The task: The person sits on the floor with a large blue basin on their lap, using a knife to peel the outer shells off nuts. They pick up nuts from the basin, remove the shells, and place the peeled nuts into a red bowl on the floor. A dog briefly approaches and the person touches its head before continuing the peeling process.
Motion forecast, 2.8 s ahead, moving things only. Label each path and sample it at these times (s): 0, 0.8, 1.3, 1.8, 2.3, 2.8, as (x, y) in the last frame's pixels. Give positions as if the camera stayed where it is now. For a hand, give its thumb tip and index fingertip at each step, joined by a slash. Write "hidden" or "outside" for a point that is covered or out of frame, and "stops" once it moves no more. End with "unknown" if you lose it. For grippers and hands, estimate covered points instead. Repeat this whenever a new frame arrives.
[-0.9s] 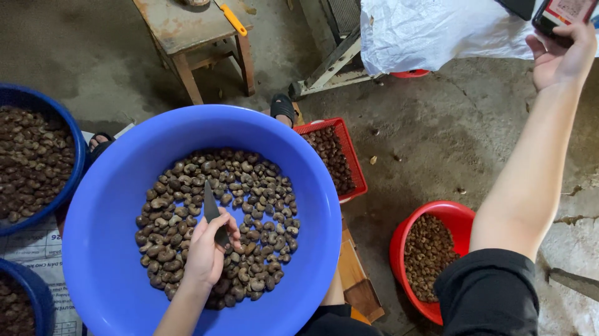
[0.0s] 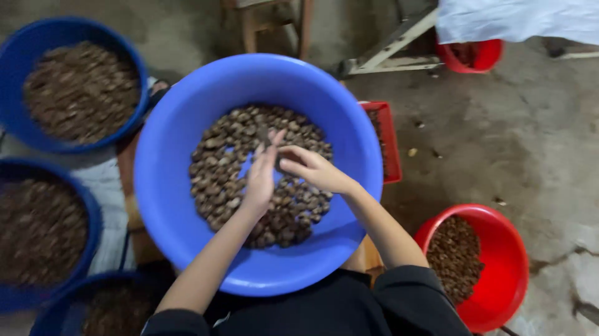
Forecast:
small dark-bladed knife: (271, 149) (304, 113) (322, 105) (298, 117) (294, 126) (291, 144)
brown cashew nut: hidden hidden hidden hidden (279, 141) (264, 136)
left hand: (271, 142)/(285, 133) (318, 185)/(312, 161) (281, 122)/(287, 117) (274, 133)/(273, 123) (283, 149)/(279, 137) (267, 146)/(266, 138)
right hand: (277, 161)/(272, 151) (309, 124)/(309, 116) (326, 114)/(325, 107) (302, 129)/(300, 125) (289, 136)/(292, 132) (296, 154)/(295, 141)

